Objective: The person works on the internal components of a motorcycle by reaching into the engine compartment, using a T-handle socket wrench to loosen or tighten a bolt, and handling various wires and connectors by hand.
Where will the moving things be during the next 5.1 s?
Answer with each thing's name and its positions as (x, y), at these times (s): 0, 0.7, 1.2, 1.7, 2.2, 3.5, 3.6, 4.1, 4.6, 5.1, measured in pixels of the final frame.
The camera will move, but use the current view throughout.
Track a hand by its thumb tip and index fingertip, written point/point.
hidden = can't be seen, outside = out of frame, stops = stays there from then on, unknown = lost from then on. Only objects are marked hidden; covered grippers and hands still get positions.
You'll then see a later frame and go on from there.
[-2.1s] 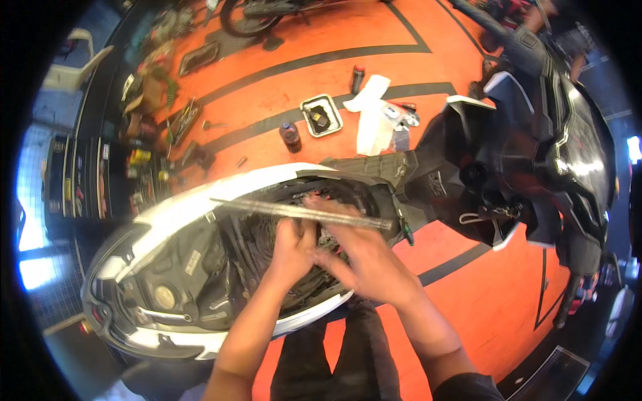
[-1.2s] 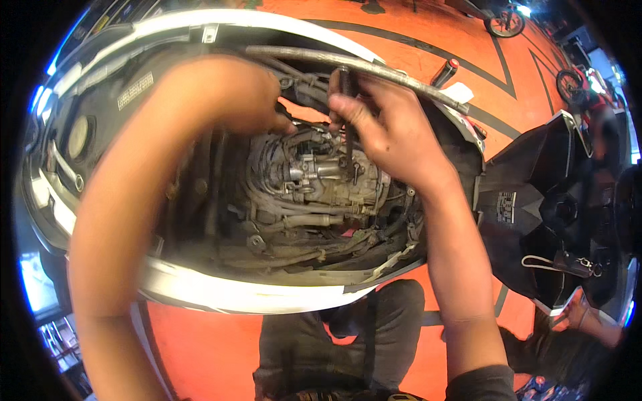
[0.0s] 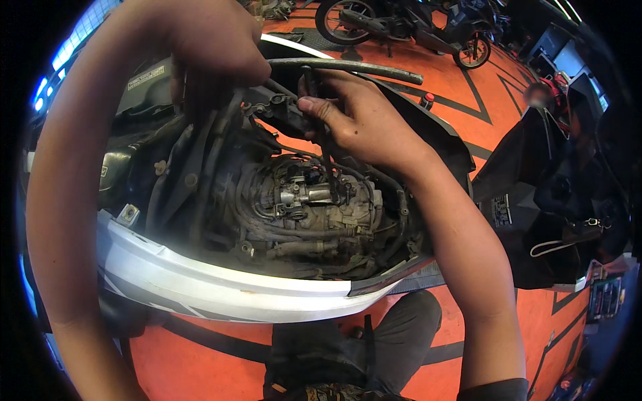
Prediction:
T-handle socket wrench: (315, 98) (310, 96) (317, 91) (269, 112) (302, 99) (331, 140) (326, 110) (318, 126) (318, 117) (312, 98)
left hand: (252, 78)/(216, 84) (271, 79)/(230, 85) (260, 64)/(238, 69) (313, 46)/(306, 57) (378, 41)/(354, 47) (423, 99)/(330, 83) (351, 78)/(283, 56) (403, 60)/(309, 81) (380, 29)/(321, 81) (336, 48)/(260, 48)
right hand: (303, 102)/(308, 96) (298, 103)/(306, 97) (308, 94)/(313, 87) (273, 135)/(281, 119) (295, 113)/(302, 101) (300, 124)/(303, 111) (302, 121)/(308, 112) (295, 125)/(307, 117) (293, 132)/(300, 123) (302, 124)/(311, 120)

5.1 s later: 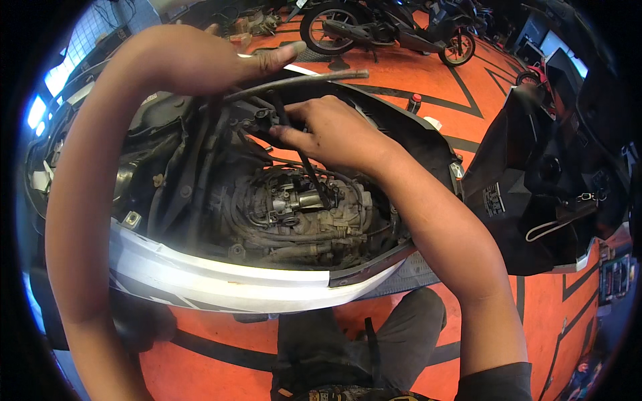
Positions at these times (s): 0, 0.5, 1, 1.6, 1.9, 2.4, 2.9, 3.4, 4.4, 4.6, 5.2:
T-handle socket wrench: (282, 112) (286, 108) (295, 107) (296, 101) (310, 152) (303, 126) (269, 123) (286, 125) (281, 127) (275, 126) (250, 122)
left hand: (290, 67)/(235, 73) (292, 76)/(240, 96) (319, 70)/(303, 71) (299, 66)/(240, 74) (347, 97)/(295, 93) (361, 60)/(325, 81) (310, 112)/(263, 61) (273, 137)/(295, 84) (260, 74)/(259, 126) (250, 92)/(248, 131) (255, 118)/(245, 135)
right hand: (276, 136)/(286, 132) (280, 133)/(288, 131) (281, 125)/(295, 129) (284, 121)/(298, 123) (285, 126)/(293, 122) (283, 118)/(285, 116) (267, 140)/(278, 132) (293, 76)/(326, 37) (281, 112)/(270, 124) (262, 117)/(260, 143) (233, 133)/(251, 155)

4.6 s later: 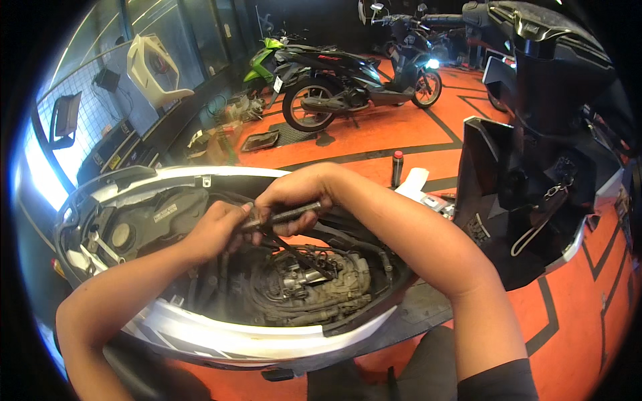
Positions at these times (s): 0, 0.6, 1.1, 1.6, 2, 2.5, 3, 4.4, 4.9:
T-handle socket wrench: (269, 227) (251, 227) (251, 238) (260, 223) (257, 214) (266, 207) (275, 207) (268, 207) (268, 212)
left hand: (246, 203)/(251, 231) (254, 223)/(250, 234) (254, 225)/(259, 212) (265, 197)/(260, 199) (265, 206)/(268, 217) (273, 190)/(263, 193) (256, 179)/(251, 173) (239, 199)/(230, 200) (220, 209)/(225, 206)
right hand: (257, 224)/(260, 241) (240, 239)/(255, 252) (237, 238)/(242, 249) (252, 226)/(252, 236) (254, 221)/(250, 233) (253, 208)/(256, 225) (259, 197)/(282, 179) (280, 188)/(285, 181) (276, 191)/(276, 174)

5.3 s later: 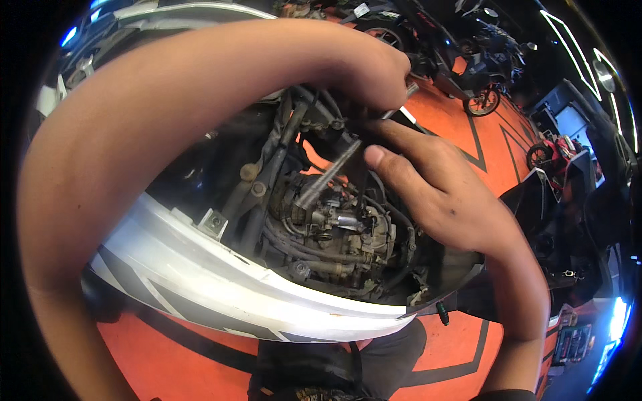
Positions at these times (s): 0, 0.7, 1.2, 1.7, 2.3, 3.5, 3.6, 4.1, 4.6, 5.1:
T-handle socket wrench: (356, 148) (391, 155) (384, 150) (367, 149) (365, 142) (382, 146) (365, 144) (389, 142) (396, 143) (388, 168)
left hand: (388, 100)/(377, 96) (451, 127)/(436, 127) (443, 160)/(361, 125) (455, 130)/(410, 120) (432, 122)/(391, 95) (401, 102)/(369, 74) (427, 109)/(396, 85) (414, 106)/(398, 82) (442, 130)/(383, 106) (450, 155)/(397, 137)
right hand: (380, 166)/(384, 141) (360, 168)/(370, 157) (369, 163)/(376, 150) (353, 167)/(360, 162) (365, 159)/(371, 157) (369, 158)/(375, 162) (364, 163)/(368, 161) (377, 159)/(377, 155) (377, 156)/(379, 157) (374, 153)/(375, 152)

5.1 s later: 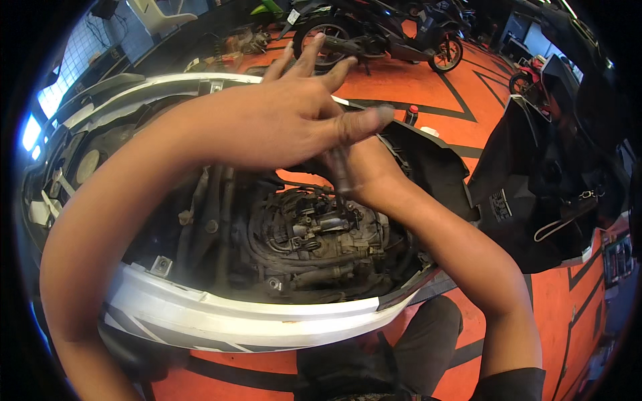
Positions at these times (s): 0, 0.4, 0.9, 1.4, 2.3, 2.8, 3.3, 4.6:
T-handle socket wrench: (336, 160) (311, 139) (312, 128) (330, 124) (316, 142) (306, 138) (311, 145) (319, 137)
left hand: (361, 123)/(319, 129) (342, 91)/(307, 86) (336, 100)/(294, 102) (286, 137)/(298, 128) (302, 97)/(293, 111) (258, 120)/(247, 109) (271, 92)/(259, 92) (277, 97)/(261, 100)
right hand: (313, 152)/(319, 150) (309, 156)/(320, 158) (314, 150)/(321, 147) (335, 101)/(351, 68) (306, 111)/(306, 117) (313, 114)/(306, 97) (304, 121)/(332, 107) (307, 107)/(339, 95)

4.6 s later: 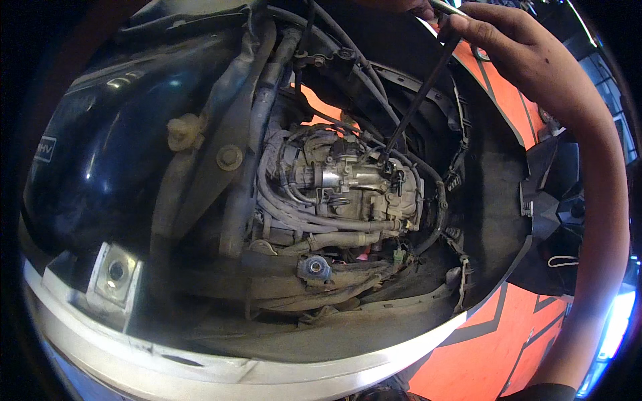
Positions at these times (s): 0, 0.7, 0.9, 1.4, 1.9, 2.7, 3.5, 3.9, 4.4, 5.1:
T-handle socket wrench: (433, 72) (422, 59) (424, 53) (437, 60) (415, 77) (417, 54) (402, 77) (384, 61) (364, 47) (369, 52)
left hand: outside outside outside outside (335, 3)/(299, 14) (426, 50)/(415, 67) (440, 118)/(354, 87) (337, 92)/(349, 43) (346, 52)/(343, 32) (328, 35)/(342, 14)
right hand: (448, 29)/(466, 38) (432, 4)/(445, 33) (439, 8)/(445, 32) (452, 16)/(448, 25) (414, 46)/(403, 30) (428, 29)/(400, 41) (398, 79)/(380, 6) (374, 54)/(398, 9) (364, 45)/(375, 25) (377, 33)/(392, 22)

